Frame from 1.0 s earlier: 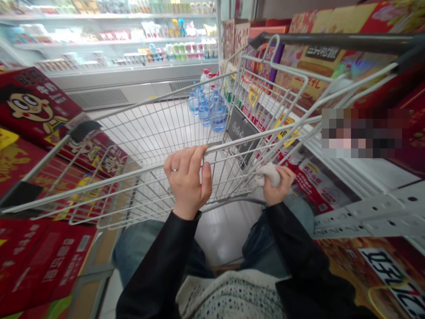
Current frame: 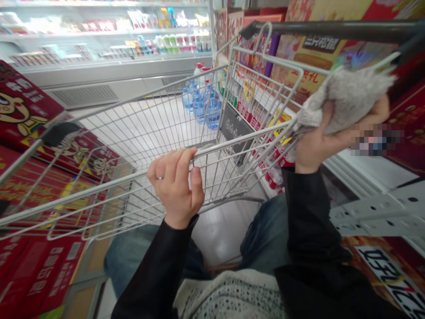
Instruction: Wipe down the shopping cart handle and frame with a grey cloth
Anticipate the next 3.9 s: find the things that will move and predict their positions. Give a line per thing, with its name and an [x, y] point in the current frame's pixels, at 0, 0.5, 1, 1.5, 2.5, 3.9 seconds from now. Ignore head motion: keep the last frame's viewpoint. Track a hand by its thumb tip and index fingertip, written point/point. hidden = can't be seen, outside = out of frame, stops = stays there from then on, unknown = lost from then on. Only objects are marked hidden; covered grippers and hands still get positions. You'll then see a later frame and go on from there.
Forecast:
grey cloth: [345, 100] [264, 157] [228, 186] [221, 180] [202, 163] [164, 205]
metal shopping cart: [183, 152] [179, 156] [173, 161] [172, 164] [151, 167] [146, 165]
left hand: [197, 172]/[198, 151] [198, 172]/[198, 153] [207, 171]/[199, 154] [209, 172]/[202, 151] [142, 186]/[150, 176] [61, 209]/[84, 203]
right hand: [279, 145]/[287, 131] [262, 162]/[280, 150] [231, 187]/[230, 179] [214, 201]/[211, 193] [207, 176]/[201, 164] [176, 204]/[159, 200]

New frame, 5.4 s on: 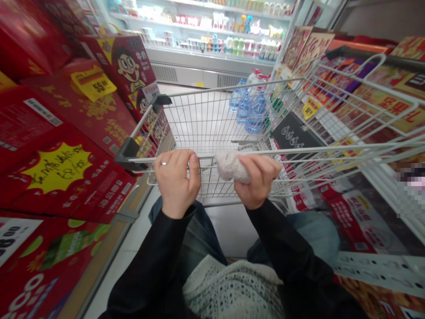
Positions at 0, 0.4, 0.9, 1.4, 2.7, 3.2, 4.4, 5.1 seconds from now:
grey cloth: [232, 166] [205, 199] [195, 189] [200, 162] [167, 188] [153, 173] [177, 164] [217, 153]
metal shopping cart: [231, 144] [229, 144] [229, 143] [225, 143] [218, 145] [213, 143] [214, 144] [224, 143]
left hand: [196, 159]/[198, 159] [197, 160]/[199, 158] [153, 150]/[150, 167] [151, 151]/[151, 167] [142, 157]/[160, 156] [107, 157]/[141, 152] [111, 161]/[140, 153] [119, 158]/[144, 152]
right hand: [242, 171]/[238, 158] [215, 196]/[205, 192] [205, 191]/[195, 186] [211, 172]/[203, 160] [178, 189]/[169, 185] [166, 180]/[154, 173] [184, 177]/[171, 169] [219, 167]/[211, 155]

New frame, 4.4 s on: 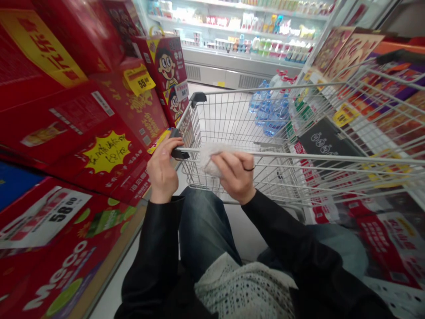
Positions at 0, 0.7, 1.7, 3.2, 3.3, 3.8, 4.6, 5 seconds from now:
grey cloth: [212, 159] [258, 153] [226, 199] [285, 170] [287, 173] [293, 176] [330, 166] [287, 187]
metal shopping cart: [254, 144] [261, 144] [259, 142] [266, 138] [268, 138] [277, 138] [293, 142] [299, 142]
left hand: [164, 151]/[184, 146] [171, 149]/[187, 146] [217, 152]/[219, 147] [297, 165]/[288, 150] [301, 165]/[291, 151] [295, 160]/[289, 150] [289, 156]/[284, 153] [274, 154]/[275, 153]
right hand: [217, 173]/[208, 164] [256, 167]/[255, 155] [231, 197]/[226, 197] [279, 178]/[282, 167] [276, 181]/[276, 171] [299, 182]/[301, 172] [323, 175]/[336, 163] [293, 191]/[291, 183]

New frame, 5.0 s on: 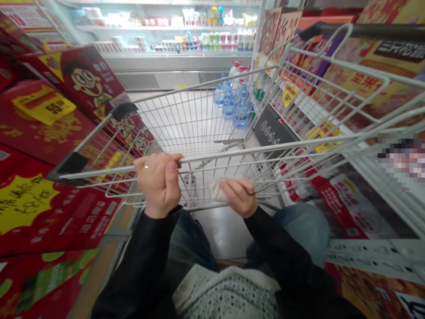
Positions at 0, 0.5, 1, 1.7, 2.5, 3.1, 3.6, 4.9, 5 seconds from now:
grey cloth: [220, 191] [220, 199] [228, 201] [241, 195] [283, 164] [314, 157] [260, 191] [270, 186] [293, 173]
metal shopping cart: [207, 144] [210, 146] [213, 143] [223, 143] [225, 140] [243, 145] [242, 146] [237, 137] [236, 139]
left hand: [171, 167]/[186, 161] [196, 153]/[196, 163] [202, 153]/[197, 167] [196, 154]/[191, 167] [189, 156]/[185, 168] [273, 153]/[265, 147] [265, 153]/[261, 148] [251, 151]/[248, 145] [251, 151]/[249, 144]
right hand: [228, 192]/[222, 185] [230, 199]/[222, 196] [240, 199]/[229, 196] [249, 196]/[241, 190] [282, 175]/[285, 162] [309, 165]/[328, 154] [267, 192]/[262, 186] [276, 187]/[278, 180] [295, 176]/[303, 169]

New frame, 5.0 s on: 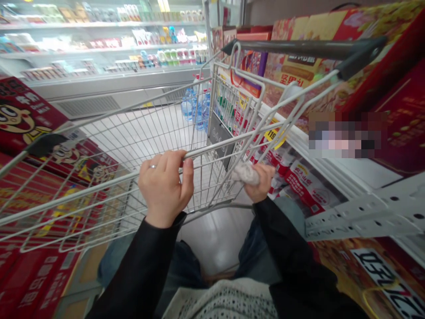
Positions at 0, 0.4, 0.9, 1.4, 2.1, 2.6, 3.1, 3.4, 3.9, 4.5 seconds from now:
grey cloth: [244, 173] [249, 169] [238, 141] [211, 210] [244, 205] [217, 201] [206, 216] [212, 223] [197, 246] [195, 209]
metal shopping cart: [171, 155] [161, 152] [148, 148] [137, 145] [154, 148] [143, 162] [126, 173] [123, 178] [123, 178] [130, 176]
right hand: [248, 175]/[251, 167] [250, 167]/[256, 159] [236, 146]/[240, 141] [210, 207]/[213, 201] [241, 205]/[257, 190] [226, 199]/[226, 189] [212, 214]/[207, 208] [210, 226]/[213, 214] [221, 246]/[208, 231] [218, 175]/[226, 190]

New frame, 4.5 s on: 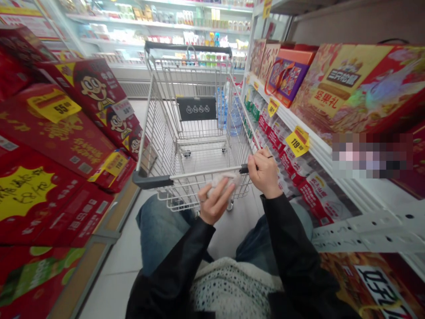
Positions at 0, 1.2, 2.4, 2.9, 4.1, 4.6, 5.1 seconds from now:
grey cloth: [222, 183] [207, 188] [187, 202] [214, 194] [184, 182] [194, 186] [188, 185]
metal shopping cart: [199, 137] [208, 131] [212, 143] [210, 142] [202, 138] [197, 140] [199, 145]
left hand: [223, 194]/[231, 188] [222, 193]/[223, 184] [199, 206]/[200, 203] [221, 202]/[224, 199] [194, 192]/[190, 184] [201, 196]/[199, 189] [198, 195]/[194, 187]
right hand: [250, 158]/[253, 172] [254, 158]/[254, 173] [269, 169]/[272, 184] [269, 167]/[273, 184] [259, 155]/[264, 176] [272, 156]/[279, 179] [267, 161]/[274, 184]

